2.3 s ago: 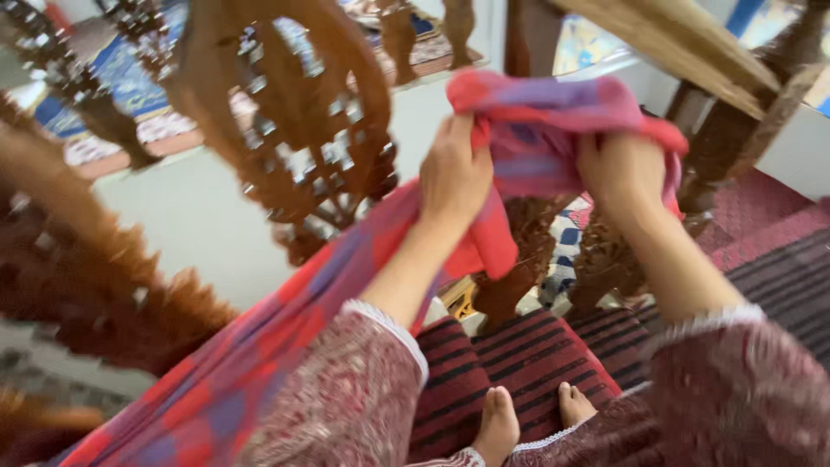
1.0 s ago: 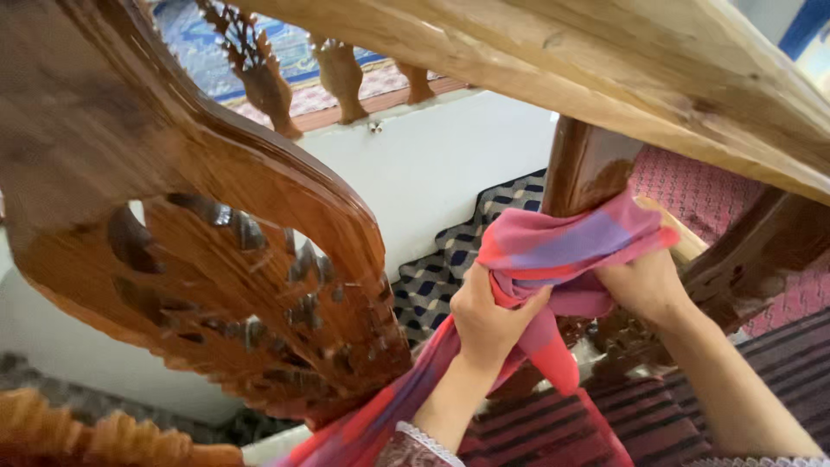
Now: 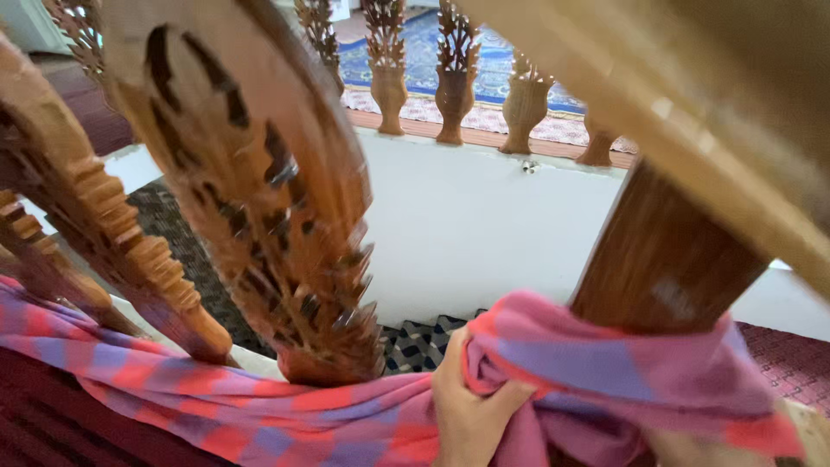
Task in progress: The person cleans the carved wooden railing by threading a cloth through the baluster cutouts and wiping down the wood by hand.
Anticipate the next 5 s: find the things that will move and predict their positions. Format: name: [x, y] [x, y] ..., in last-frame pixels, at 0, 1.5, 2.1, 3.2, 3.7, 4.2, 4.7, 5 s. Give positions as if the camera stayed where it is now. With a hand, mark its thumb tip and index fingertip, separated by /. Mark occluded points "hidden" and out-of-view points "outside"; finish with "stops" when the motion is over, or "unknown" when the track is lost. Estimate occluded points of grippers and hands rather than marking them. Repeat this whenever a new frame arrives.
red and purple checked cloth: [409, 409] [457, 294] [434, 329] [325, 440] [328, 439] [319, 442] [320, 443] [319, 430]
left hand: [536, 378]/[497, 330] [475, 255]/[442, 223] [438, 291]/[402, 238] [560, 383]/[574, 384] [578, 397]/[590, 401] [563, 393]/[574, 388] [544, 340]/[560, 372] [551, 365]/[567, 385]
right hand: [623, 330]/[652, 291] [593, 253]/[604, 253] [628, 263]/[626, 255] [559, 340]/[605, 348] [554, 328]/[598, 327] [563, 338]/[613, 359] [581, 347]/[595, 333] [556, 333]/[595, 343]

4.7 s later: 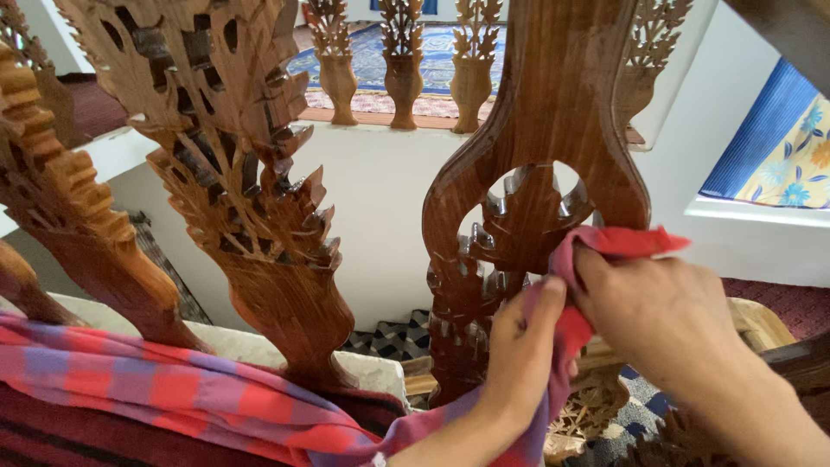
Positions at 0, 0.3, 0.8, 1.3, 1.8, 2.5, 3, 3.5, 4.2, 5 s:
red and purple checked cloth: [337, 435] [334, 422] [335, 421] [343, 426] [345, 422] [341, 426] [350, 422] [368, 428] [383, 417] [339, 428]
left hand: [558, 284]/[576, 314] [566, 309]/[582, 326] [560, 300]/[575, 325] [565, 298]/[576, 325] [573, 286]/[586, 297] [572, 293]/[587, 310] [584, 300]/[594, 314] [522, 294]/[529, 326] [472, 253]/[497, 271] [480, 268]/[518, 289]
right hand: [588, 288]/[599, 273] [565, 277]/[603, 281] [569, 288]/[594, 276] [565, 242]/[614, 257] [567, 227]/[620, 216] [547, 246]/[609, 212] [554, 252]/[623, 219] [514, 236]/[533, 257] [483, 214]/[523, 216] [485, 233]/[530, 237]

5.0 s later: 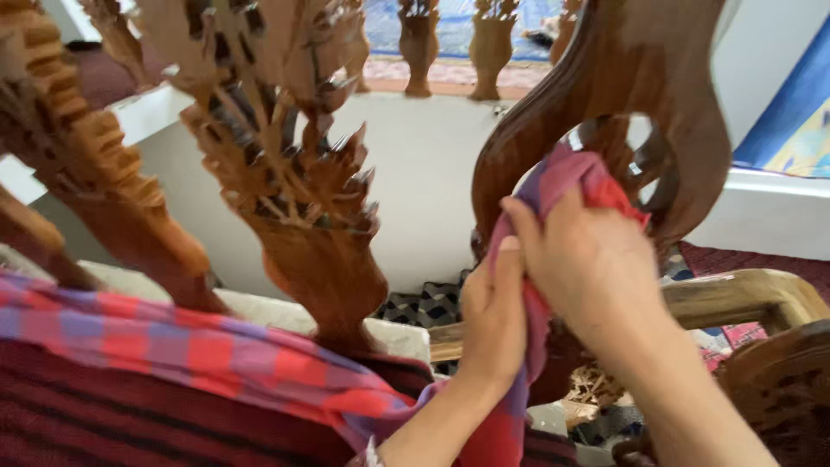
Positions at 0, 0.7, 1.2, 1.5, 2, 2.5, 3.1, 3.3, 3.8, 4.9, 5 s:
red and purple checked cloth: [348, 396] [322, 396] [318, 374] [329, 362] [352, 373] [353, 370] [357, 368] [356, 364] [355, 365] [348, 366] [349, 368]
left hand: [503, 246]/[543, 272] [518, 256]/[548, 294] [557, 284]/[598, 275] [642, 352]/[632, 339] [643, 352]/[629, 329] [631, 355]/[610, 356] [569, 278]/[576, 300] [585, 313]/[555, 346] [582, 309]/[567, 343] [502, 263]/[540, 301] [506, 261]/[545, 298]
right hand: [511, 209]/[560, 217] [522, 233]/[574, 232] [537, 234]/[575, 258] [604, 258]/[611, 245] [591, 268]/[634, 298] [567, 273]/[596, 309] [525, 258]/[568, 294] [526, 279]/[565, 321] [545, 286]/[543, 315] [539, 273]/[554, 291] [548, 269]/[556, 267]

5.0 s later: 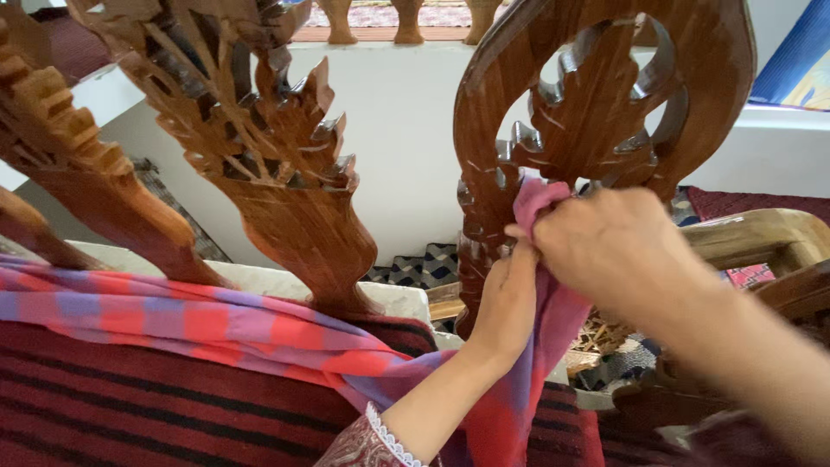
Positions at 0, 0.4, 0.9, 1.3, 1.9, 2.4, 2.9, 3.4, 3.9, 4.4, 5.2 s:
left hand: [518, 232]/[560, 270] [544, 243]/[565, 274] [585, 333]/[564, 322] [572, 342]/[555, 342] [500, 323]/[508, 316] [504, 327]/[513, 320] [530, 363]/[544, 344] [512, 369]/[518, 365] [520, 355]/[522, 350] [475, 317]/[478, 313] [488, 350]/[488, 343]
right hand: [566, 238]/[574, 236] [577, 225]/[564, 209] [613, 245]/[608, 243] [632, 288]/[637, 278] [491, 277]/[525, 292] [482, 272]/[514, 286] [523, 300]/[543, 320] [514, 323]/[532, 339] [519, 297]/[543, 326] [467, 280]/[495, 315] [489, 304]/[517, 304]

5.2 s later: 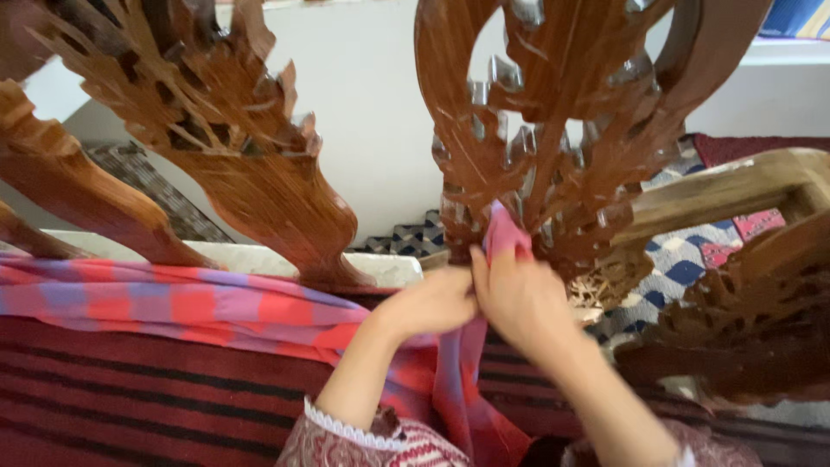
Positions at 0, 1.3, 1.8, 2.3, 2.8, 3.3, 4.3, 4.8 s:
red and purple checked cloth: [327, 327] [347, 337] [350, 333] [351, 324] [352, 322] [348, 331] [320, 318] [292, 313]
left hand: [479, 302]/[480, 296] [511, 339]/[500, 331] [500, 351]/[482, 351] [508, 365]/[475, 355] [529, 330]/[498, 316] [506, 337]/[477, 322] [508, 269]/[528, 256] [572, 180]/[544, 186]
right hand: [476, 255]/[506, 252] [505, 280]/[529, 289] [496, 292]/[514, 302] [513, 312]/[521, 319] [532, 273]/[549, 287] [501, 325]/[508, 301] [633, 236]/[597, 272] [705, 61]/[691, 16]

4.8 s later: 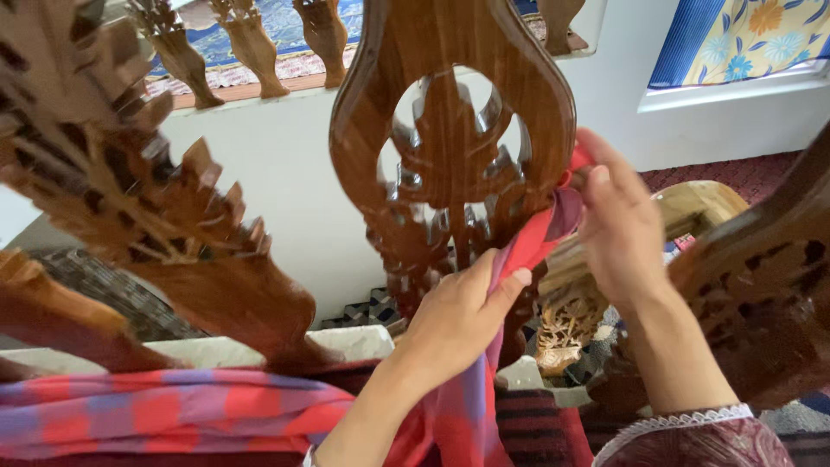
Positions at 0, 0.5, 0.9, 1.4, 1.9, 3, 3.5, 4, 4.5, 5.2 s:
red and purple checked cloth: [318, 415] [298, 392] [285, 387] [290, 386] [316, 393] [326, 392] [328, 399] [331, 395] [336, 387] [350, 387]
left hand: [523, 274]/[504, 272] [500, 232]/[512, 232] [465, 260]/[476, 269] [486, 288]/[469, 288] [491, 291]/[475, 290] [540, 311]/[520, 306] [507, 292]/[493, 302] [519, 316]/[500, 317] [538, 319]/[515, 313] [557, 335]/[534, 334]
right hand: [596, 178]/[581, 144] [484, 185]/[474, 152] [458, 196]/[448, 160] [513, 187]/[523, 153] [520, 204]/[526, 175] [549, 206]/[548, 190] [518, 244]/[509, 227] [515, 252]/[509, 234] [525, 244]/[520, 229] [552, 229]/[548, 210]

